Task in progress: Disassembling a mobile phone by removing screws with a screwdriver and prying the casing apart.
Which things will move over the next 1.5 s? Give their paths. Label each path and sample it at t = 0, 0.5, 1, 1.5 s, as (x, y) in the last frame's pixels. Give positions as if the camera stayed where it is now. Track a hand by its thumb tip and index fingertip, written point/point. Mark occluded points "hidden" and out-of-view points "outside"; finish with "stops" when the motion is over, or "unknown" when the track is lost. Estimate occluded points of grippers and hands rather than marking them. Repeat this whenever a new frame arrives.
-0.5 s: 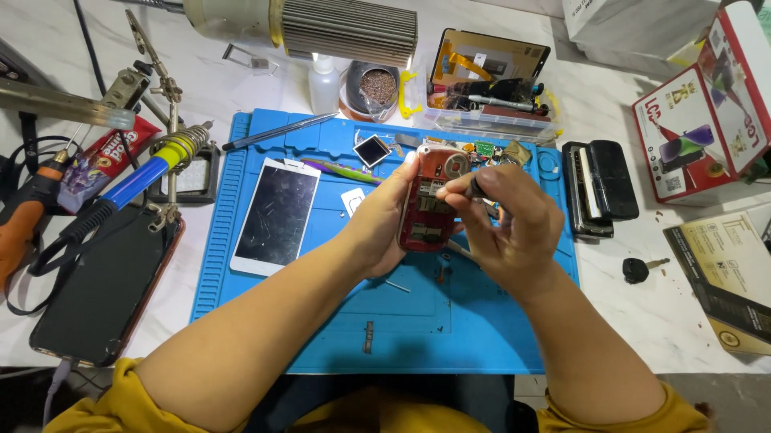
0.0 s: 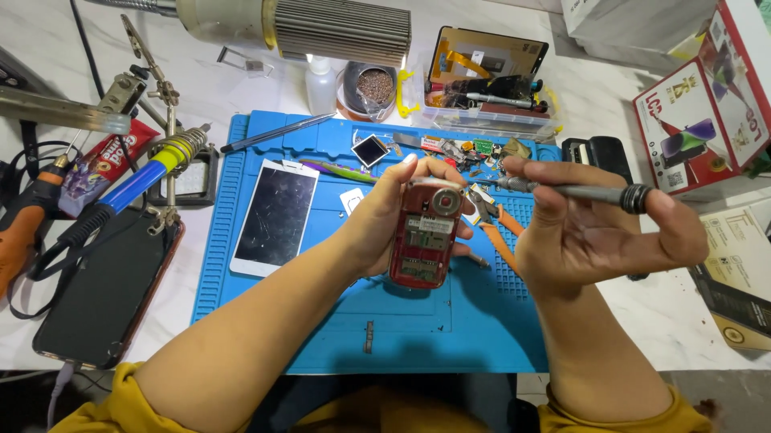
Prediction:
red mobile phone: (426, 233) (425, 238) (428, 240) (433, 261)
grey precision screwdriver: (573, 191) (549, 219) (547, 222) (526, 240)
left hand: (418, 158)/(461, 185) (424, 173)/(460, 192) (412, 154)/(463, 193) (410, 162)/(469, 217)
right hand: (550, 192)/(638, 205) (524, 221)/(608, 243) (525, 227)/(612, 248) (487, 248)/(575, 271)

